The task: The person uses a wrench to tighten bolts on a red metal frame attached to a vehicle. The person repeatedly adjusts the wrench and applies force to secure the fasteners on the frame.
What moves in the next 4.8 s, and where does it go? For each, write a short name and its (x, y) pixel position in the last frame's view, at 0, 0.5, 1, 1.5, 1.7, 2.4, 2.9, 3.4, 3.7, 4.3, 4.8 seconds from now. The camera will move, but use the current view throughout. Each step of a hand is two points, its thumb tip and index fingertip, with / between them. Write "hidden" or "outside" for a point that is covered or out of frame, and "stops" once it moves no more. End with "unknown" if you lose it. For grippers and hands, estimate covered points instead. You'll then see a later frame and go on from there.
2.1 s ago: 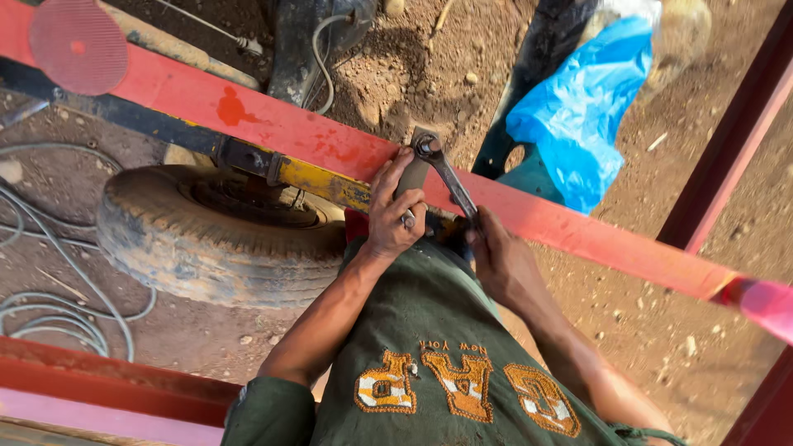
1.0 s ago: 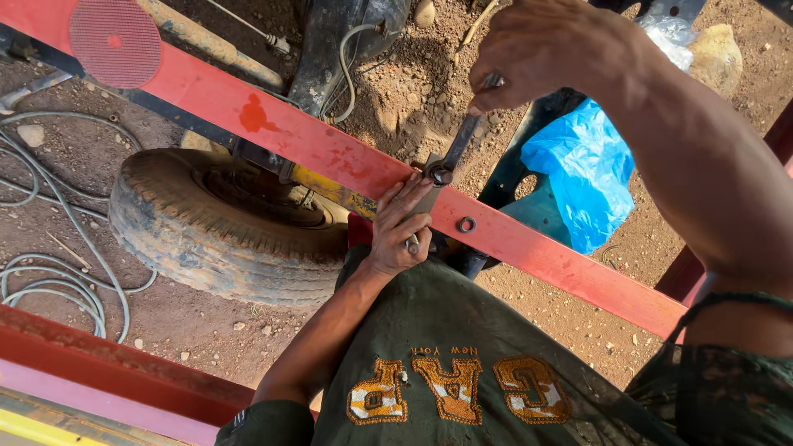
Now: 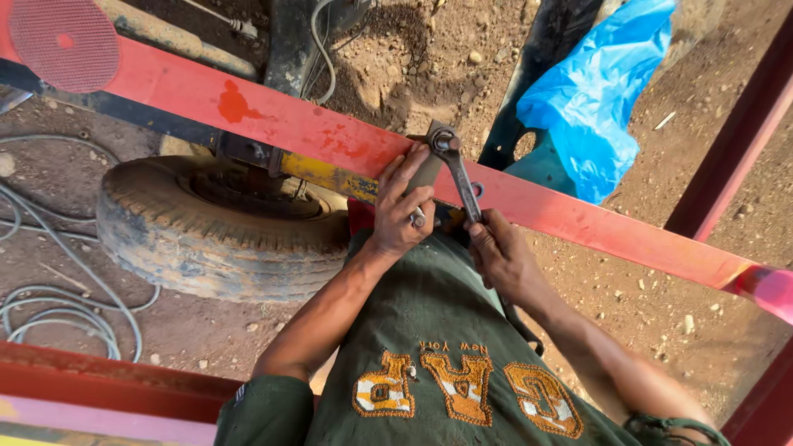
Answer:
metal ring wrench: (481, 233) (511, 218) (579, 139) (534, 68) (539, 74) (479, 234) (543, 232) (545, 155) (512, 121) (477, 277) (488, 272)
left hand: (424, 192)/(426, 194) (423, 189)/(426, 189) (432, 193)/(417, 154) (418, 191)/(433, 149) (416, 190)/(429, 146) (414, 188)/(426, 150) (421, 220)/(402, 152) (418, 230)/(407, 177) (420, 215)/(412, 184) (394, 225)/(416, 191) (396, 217)/(394, 186)
right hand: (477, 231)/(472, 238) (503, 210)/(500, 214) (535, 146)/(545, 142) (504, 92)/(509, 78) (509, 98)/(512, 84) (470, 232)/(468, 218) (531, 226)/(523, 224) (487, 189)/(500, 177) (473, 158)/(482, 151) (468, 277)/(466, 258) (475, 271)/(474, 262)

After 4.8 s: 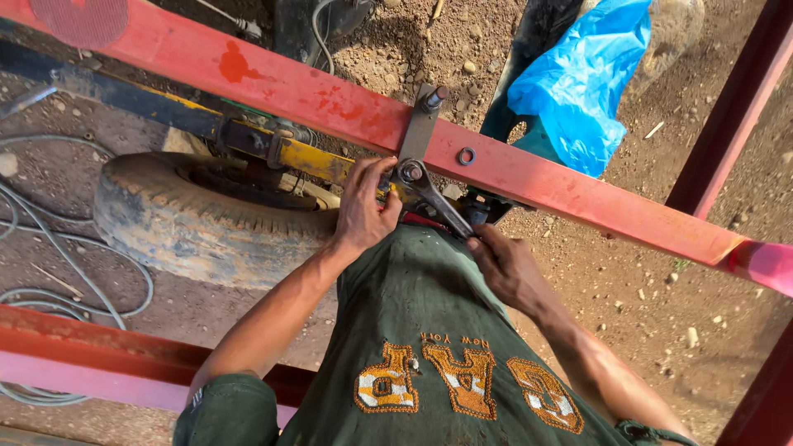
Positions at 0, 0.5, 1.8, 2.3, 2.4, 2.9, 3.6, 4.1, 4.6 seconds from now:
metal ring wrench: (483, 245) (528, 207) (477, 251) (549, 135) (538, 110) (515, 112) (549, 164) (475, 84) (491, 246)
steel hex nut: (411, 172) (411, 173) (410, 181) (417, 176) (417, 176) (410, 177) (414, 185) (409, 178) (418, 193)
left hand: (392, 192)/(391, 158) (414, 177)/(404, 160) (400, 187)/(406, 155) (419, 192)/(411, 157) (420, 190)/(407, 157) (414, 183)/(402, 155) (418, 196)/(418, 160) (418, 184)/(401, 161) (409, 192)/(423, 161)
right hand: (470, 243)/(469, 238) (513, 211)/(508, 203) (473, 254)/(470, 253) (506, 148)/(510, 146) (494, 139)/(501, 133) (488, 130)/(507, 130) (508, 173)/(510, 169) (457, 114)/(473, 90) (487, 245)/(481, 235)

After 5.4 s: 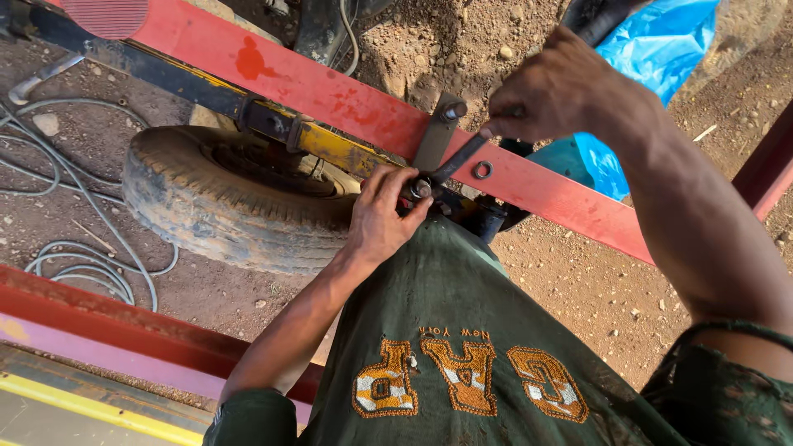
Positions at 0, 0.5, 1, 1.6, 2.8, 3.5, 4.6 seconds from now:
metal ring wrench: (520, 105) (550, 147) (527, 240) (498, 105) (532, 118) (485, 274) (504, 107)
left hand: (425, 201)/(412, 171) (425, 201)/(423, 165) (415, 208)/(431, 177) (423, 200)/(413, 171) (429, 208)/(412, 176) (411, 205)/(430, 178) (425, 198)/(408, 173)
right hand: (487, 133)/(505, 122) (509, 159)/(522, 152) (509, 238)/(510, 229) (472, 134)/(494, 113) (485, 145)/(510, 136) (478, 278)/(476, 251) (471, 139)/(485, 109)

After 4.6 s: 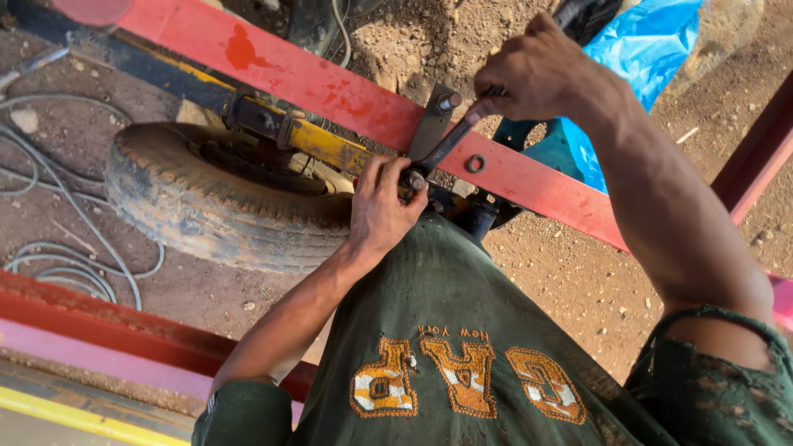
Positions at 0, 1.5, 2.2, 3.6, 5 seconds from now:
metal ring wrench: (502, 93) (497, 94) (503, 255) (498, 259) (521, 196)
steel hex nut: (414, 180) (415, 182) (420, 196) (417, 198) (409, 173)
left hand: (422, 185)/(406, 159) (427, 190)/(409, 163) (412, 200)/(429, 177) (411, 204)/(427, 178) (411, 189)/(413, 157)
right hand: (469, 125)/(482, 96) (474, 118)/(494, 100) (495, 252)/(491, 250) (491, 260)/(488, 252) (503, 198)/(510, 192)

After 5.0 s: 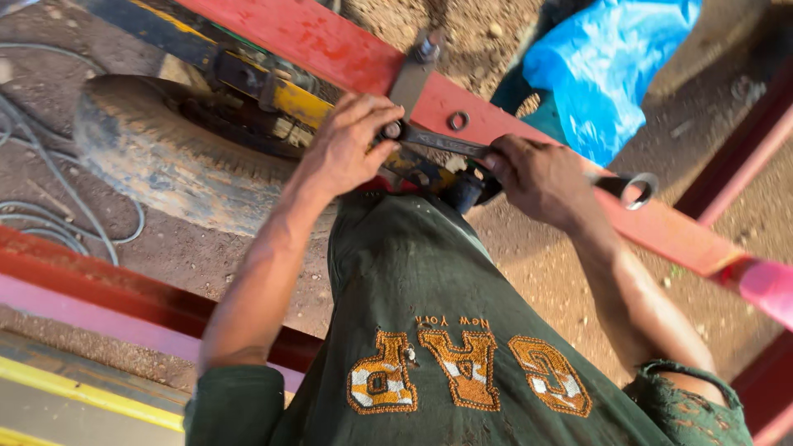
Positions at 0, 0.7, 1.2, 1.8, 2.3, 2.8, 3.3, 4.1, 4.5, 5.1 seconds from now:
metal ring wrench: (511, 159) (457, 235) (493, 203) (496, 188) (478, 210) (490, 203) (480, 203) (527, 132) (508, 59) (500, 176)
steel hex nut: (393, 130) (398, 149) (396, 149) (391, 149) (390, 155) (394, 159) (390, 147) (393, 146) (390, 144) (383, 140)
left hand: (394, 147)/(398, 111) (388, 158)/(407, 132) (390, 159)/(401, 128) (377, 170)/(396, 139) (385, 116)/(392, 62) (458, 51)/(445, 65) (449, 37)/(442, 48) (371, 159)/(392, 119) (390, 160)/(383, 122) (383, 156)/(376, 117)
right hand: (491, 161)/(499, 156) (449, 231)/(448, 222) (478, 202)/(468, 191) (481, 191)/(466, 181) (467, 212)/(464, 200) (476, 205)/(473, 196) (465, 203)/(463, 193) (493, 144)/(500, 137) (465, 92)/(477, 82) (474, 170)/(485, 164)

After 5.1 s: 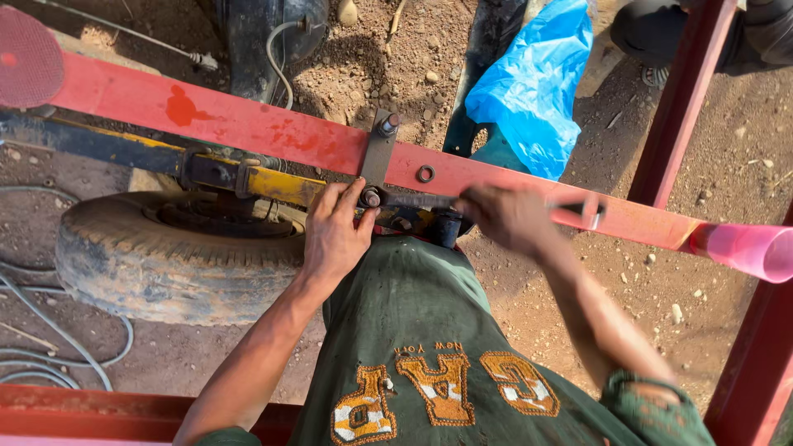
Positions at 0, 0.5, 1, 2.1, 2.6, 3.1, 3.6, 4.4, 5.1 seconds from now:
metal ring wrench: (483, 207) (458, 269) (477, 146) (485, 184) (458, 269) (469, 260) (486, 265) (497, 213) (467, 212)
left hand: (374, 211)/(360, 180) (373, 216)/(370, 181) (381, 216)/(367, 183) (375, 213)/(363, 176) (373, 208)/(368, 166) (368, 212)/(363, 165) (397, 201)/(365, 157) (390, 183)/(360, 160) (398, 187)/(366, 156)
right hand: (459, 207)/(467, 198) (449, 272)/(449, 256) (446, 166)/(463, 156) (456, 192)/(473, 185) (448, 279)/(446, 254) (459, 265)/(457, 245) (488, 269)/(479, 259) (488, 198)/(472, 195) (469, 200)/(458, 206)

